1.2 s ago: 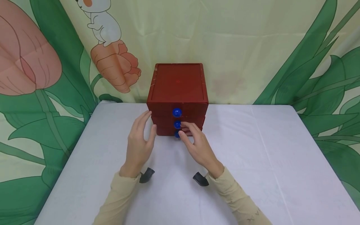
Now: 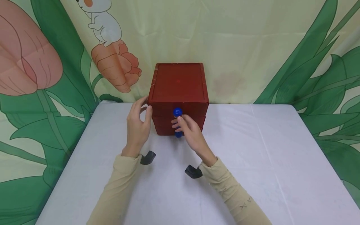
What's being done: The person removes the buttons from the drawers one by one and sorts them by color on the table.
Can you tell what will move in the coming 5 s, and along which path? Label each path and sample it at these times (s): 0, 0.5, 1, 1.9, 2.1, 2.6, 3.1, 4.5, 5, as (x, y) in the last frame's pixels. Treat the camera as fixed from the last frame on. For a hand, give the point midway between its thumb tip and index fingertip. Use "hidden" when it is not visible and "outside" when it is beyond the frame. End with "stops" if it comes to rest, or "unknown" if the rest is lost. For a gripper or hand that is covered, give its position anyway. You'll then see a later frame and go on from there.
red drawer with blue knob: (178, 110) (178, 110) (178, 109) (178, 110) (178, 111) (178, 112) (178, 114) (177, 119) (178, 121)
left hand: (151, 101) (152, 95) stops
right hand: (177, 118) (177, 114) (176, 113) (176, 115) (176, 116) (176, 118) (176, 121) (177, 128) (176, 131)

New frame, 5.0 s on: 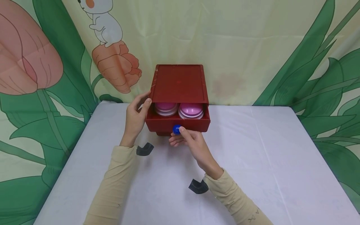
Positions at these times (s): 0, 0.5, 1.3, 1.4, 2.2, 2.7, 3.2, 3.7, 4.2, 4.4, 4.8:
red drawer with blue knob: (178, 121) (178, 124) (178, 127) (178, 127) (178, 129) stops
right hand: (177, 132) (177, 135) (176, 141) (177, 142) (176, 146) (175, 149) (177, 147) (184, 147) (191, 145) (194, 144) (199, 140)

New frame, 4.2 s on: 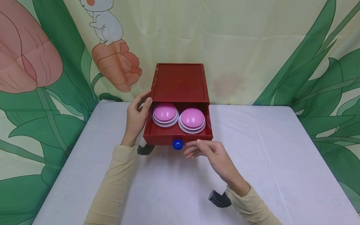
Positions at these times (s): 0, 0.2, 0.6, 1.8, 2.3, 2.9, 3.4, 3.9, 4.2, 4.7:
right hand: (192, 144) (195, 143) (200, 140) (205, 123) (196, 119) (189, 119) (188, 119) stops

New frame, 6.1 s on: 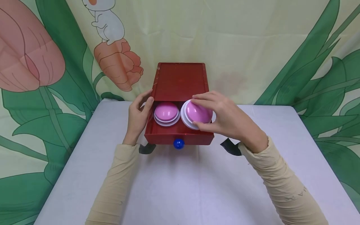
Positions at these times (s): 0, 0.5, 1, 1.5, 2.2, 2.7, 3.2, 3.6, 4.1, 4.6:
pink button with white base: (197, 114) (206, 106) (219, 104) (230, 105) (239, 109) (243, 112) (246, 116) (246, 118) (247, 122) (247, 126)
right hand: (195, 114) (207, 105) (219, 103) (230, 104) (239, 107) (243, 109) (246, 113) (247, 115) (247, 120) (247, 123)

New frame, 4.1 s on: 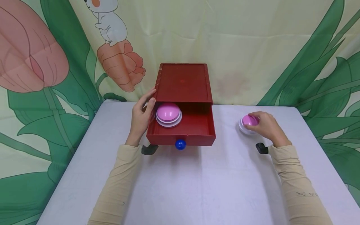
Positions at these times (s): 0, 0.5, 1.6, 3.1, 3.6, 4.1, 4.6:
right hand: (250, 121) (250, 124) (247, 119) (223, 99) (202, 99) (185, 104) (173, 111)

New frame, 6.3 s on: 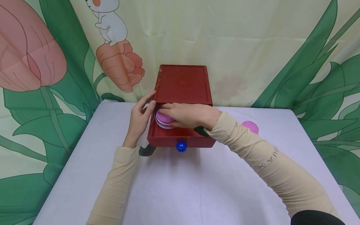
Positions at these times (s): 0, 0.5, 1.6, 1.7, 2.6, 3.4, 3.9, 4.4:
pink button with white base: (168, 117) (168, 119) (171, 124) (171, 124) (175, 121) (187, 115) (195, 110) (205, 108)
right hand: (165, 120) (166, 121) (168, 125) (169, 126) (173, 124) (185, 118) (195, 111) (206, 110)

